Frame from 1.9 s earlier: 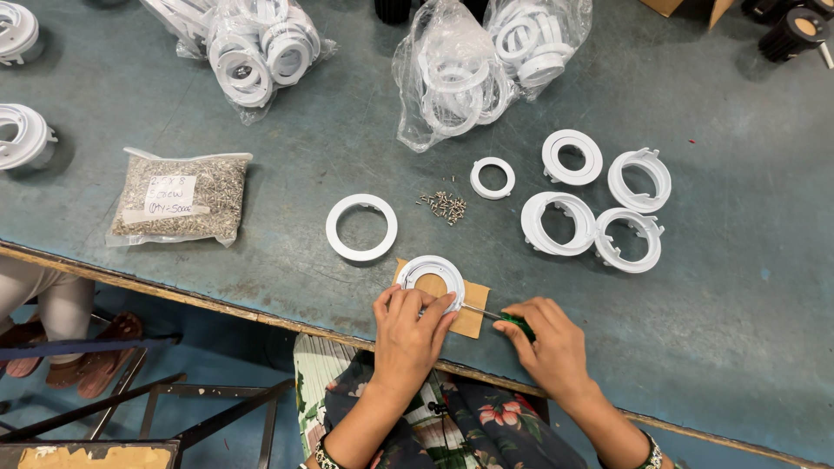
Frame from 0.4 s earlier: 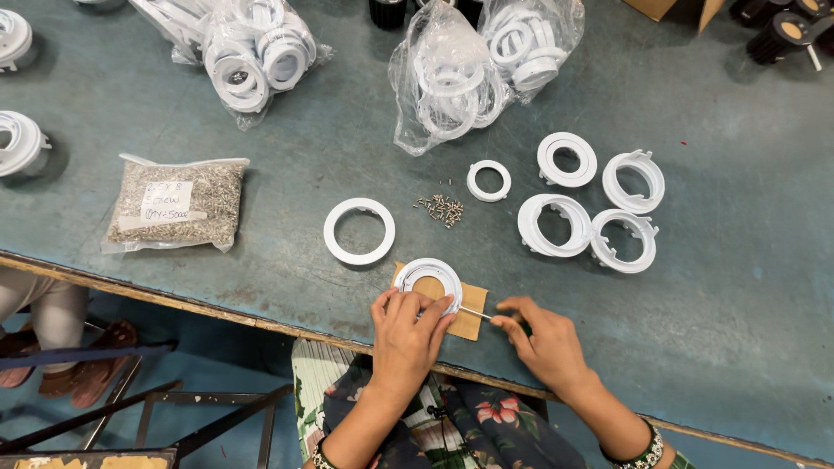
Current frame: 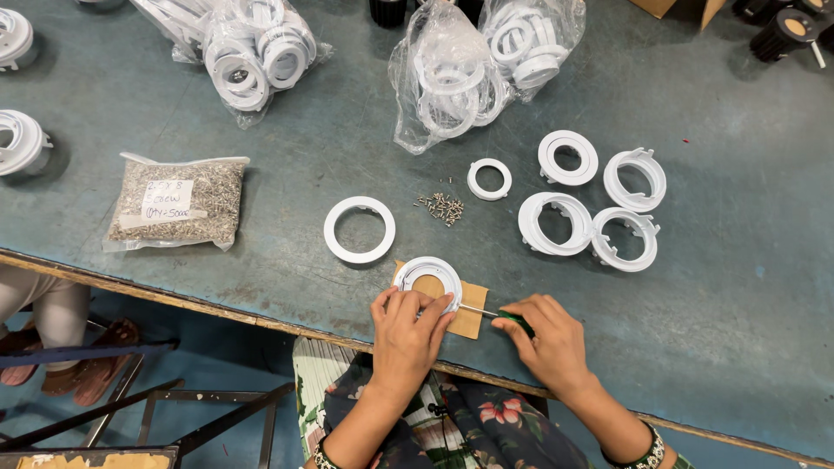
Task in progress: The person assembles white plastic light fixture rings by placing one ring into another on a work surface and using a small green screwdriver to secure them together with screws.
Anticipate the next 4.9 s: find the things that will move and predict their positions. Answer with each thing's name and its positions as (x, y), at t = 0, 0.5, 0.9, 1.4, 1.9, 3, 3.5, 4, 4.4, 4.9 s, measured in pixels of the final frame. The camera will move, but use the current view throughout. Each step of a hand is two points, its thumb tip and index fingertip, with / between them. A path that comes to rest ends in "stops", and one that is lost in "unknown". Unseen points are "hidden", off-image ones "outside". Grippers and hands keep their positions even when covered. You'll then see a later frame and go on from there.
left hand: (451, 314)/(449, 295) (450, 311)/(448, 291) (450, 310)/(448, 291) (448, 311)/(446, 292) (449, 314)/(447, 293) (417, 316)/(421, 294) (444, 306)/(430, 286) stops
right hand: (496, 323)/(507, 311) (490, 322)/(506, 308) (491, 321)/(499, 308) (491, 318)/(503, 306) (488, 327)/(506, 310) (498, 325)/(510, 307) (487, 319)/(496, 302) stops

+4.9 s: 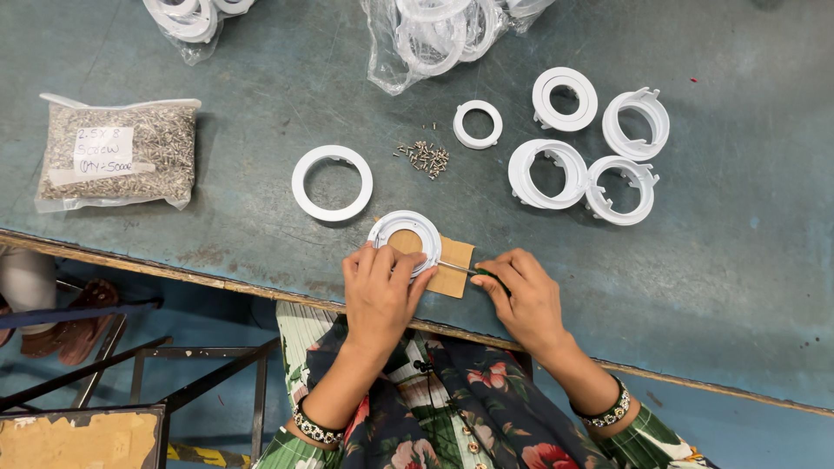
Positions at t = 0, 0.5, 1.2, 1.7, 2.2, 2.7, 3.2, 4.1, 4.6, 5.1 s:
small green screwdriver: (482, 272) (482, 270) (486, 271) (487, 267) (486, 268) (487, 272) (485, 273) (498, 277) (491, 279) (482, 282)

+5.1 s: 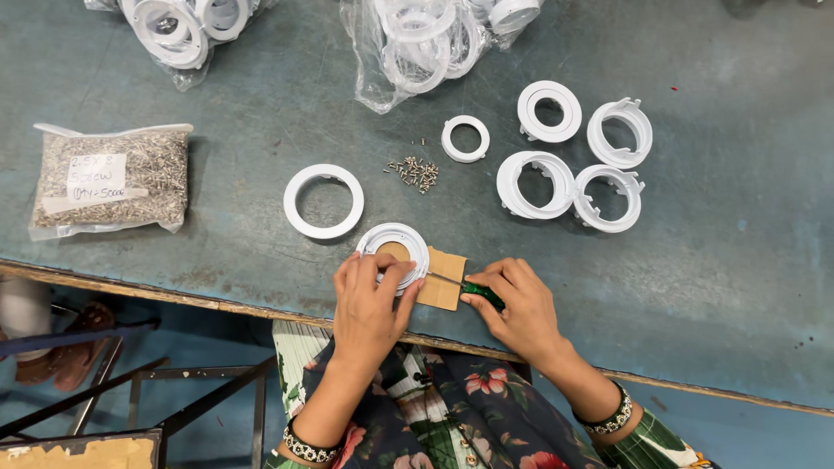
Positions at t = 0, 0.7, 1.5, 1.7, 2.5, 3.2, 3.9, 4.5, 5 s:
white plastic ring assembly: (392, 258) (392, 258) (392, 258) (392, 258) (390, 260) (390, 263) (408, 277) (411, 275) (436, 278)
small green screwdriver: (470, 288) (470, 288) (470, 287) (470, 287) (470, 284) (470, 290) (481, 313) (480, 316) (506, 322)
brown cardboard piece: (414, 272) (414, 272) (414, 272) (414, 272) (414, 272) (414, 272) (414, 272) (414, 272) (439, 281)
left hand: (419, 282)/(411, 264) (419, 283)/(411, 265) (420, 283)/(412, 263) (420, 283)/(412, 263) (417, 285)/(410, 267) (417, 285)/(410, 269) (430, 303)/(426, 284) (433, 302)/(429, 286) (417, 280)/(407, 246)
right hand: (465, 299)/(472, 279) (463, 298)/(470, 279) (464, 299)/(472, 280) (464, 300)/(471, 279) (461, 292)/(472, 276) (463, 298)/(475, 280) (466, 315)/(481, 303) (472, 316)/(482, 293) (493, 324)/(494, 308)

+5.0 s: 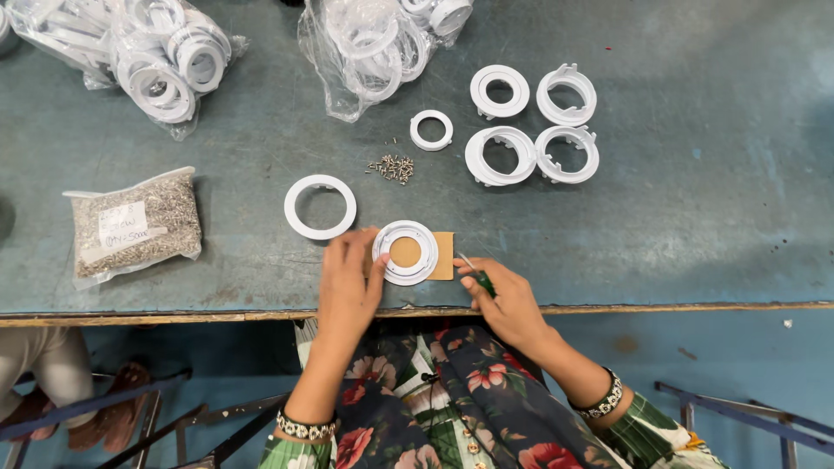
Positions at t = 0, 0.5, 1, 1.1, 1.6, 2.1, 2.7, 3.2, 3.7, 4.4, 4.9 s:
white plastic ring assembly: (405, 251) (444, 270) (450, 274) (452, 271) (447, 261) (441, 268) stops
small green screwdriver: (480, 276) (500, 267) (503, 273) (505, 272) (514, 314) (479, 335) (477, 338) (475, 338) (475, 337) (493, 328) (491, 338)
brown cardboard piece: (413, 255) (443, 269) stops
left hand: (388, 257)/(372, 229) (419, 293)/(408, 259) (474, 312)/(437, 244) (467, 305)/(444, 238) (460, 264)/(460, 233) (465, 264)/(463, 249) (451, 265)/(464, 251) (452, 265)/(464, 252) (453, 264)/(464, 253) (467, 261)/(459, 251) (464, 258)/(456, 250)
right hand: (468, 281)/(467, 267) (484, 269)/(488, 252) (491, 274)/(496, 262) (491, 273)/(497, 262) (511, 324)/(506, 303) (483, 342)/(482, 338) (482, 345)/(474, 343) (480, 344)/(473, 344) (479, 344)/(472, 345) (490, 331)/(490, 325) (503, 329)/(490, 347)

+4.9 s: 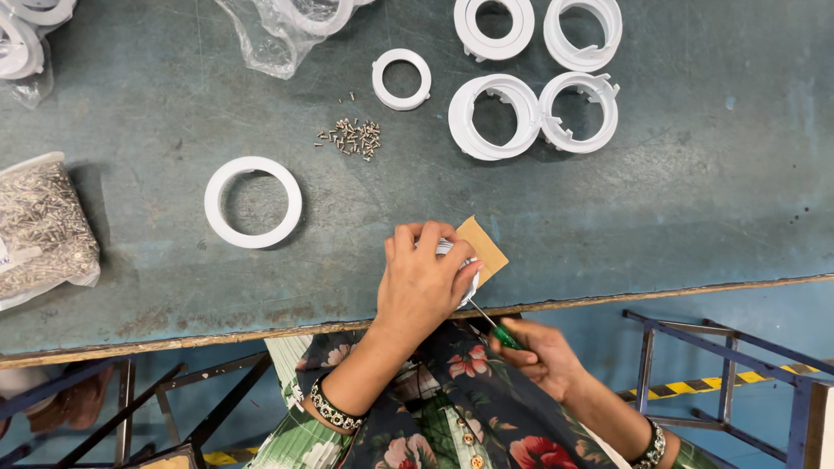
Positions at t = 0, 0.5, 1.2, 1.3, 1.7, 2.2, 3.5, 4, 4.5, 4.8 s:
white plastic ring assembly: (442, 272) (442, 280) (441, 282) (450, 282) (449, 290) (444, 289) (443, 284) (442, 282) (438, 287) (438, 290)
left hand: (477, 265)/(467, 255) (475, 267)/(468, 260) (475, 313)/(467, 287) (459, 319)/(464, 301) (411, 289)/(429, 288) (476, 283)/(472, 269) (474, 283)/(472, 269) (473, 280)/(472, 267) (477, 271)/(465, 267) (476, 273)/(464, 272)
right hand: (513, 320)/(499, 341) (510, 321)/(497, 341) (521, 321)/(493, 337) (520, 322)/(493, 337) (512, 323)/(487, 337) (504, 326)/(482, 331) (497, 333)/(499, 323) (493, 334)/(497, 321) (495, 338)/(501, 326) (509, 326)/(497, 353)

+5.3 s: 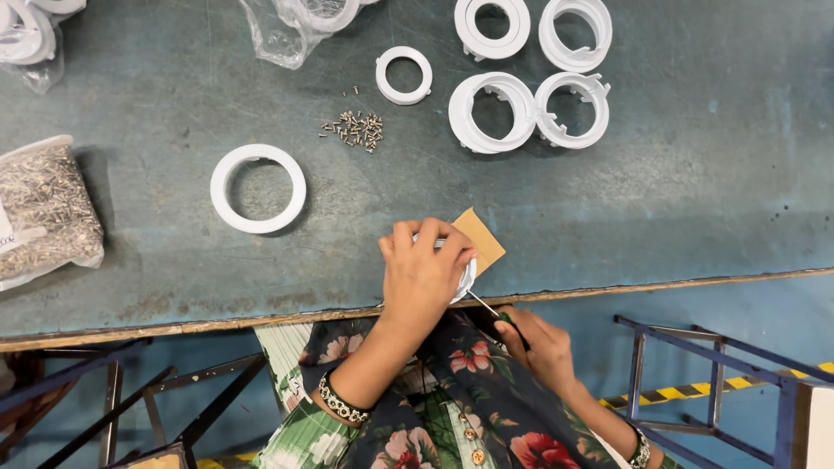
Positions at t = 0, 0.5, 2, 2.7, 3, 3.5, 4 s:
small green screwdriver: (500, 317) (495, 323) (519, 282) (516, 282) (501, 297) (486, 298) (485, 296)
left hand: (473, 252)/(464, 246) (470, 253)/(460, 244) (472, 286)/(471, 267) (416, 243)/(438, 226) (479, 247)/(468, 223) stops
right hand: (497, 323)/(502, 310) (504, 309)/(491, 334) (523, 293)/(514, 263) (519, 294)/(511, 263) (508, 308)/(500, 287) (488, 309)/(484, 293) (484, 308)/(482, 292)

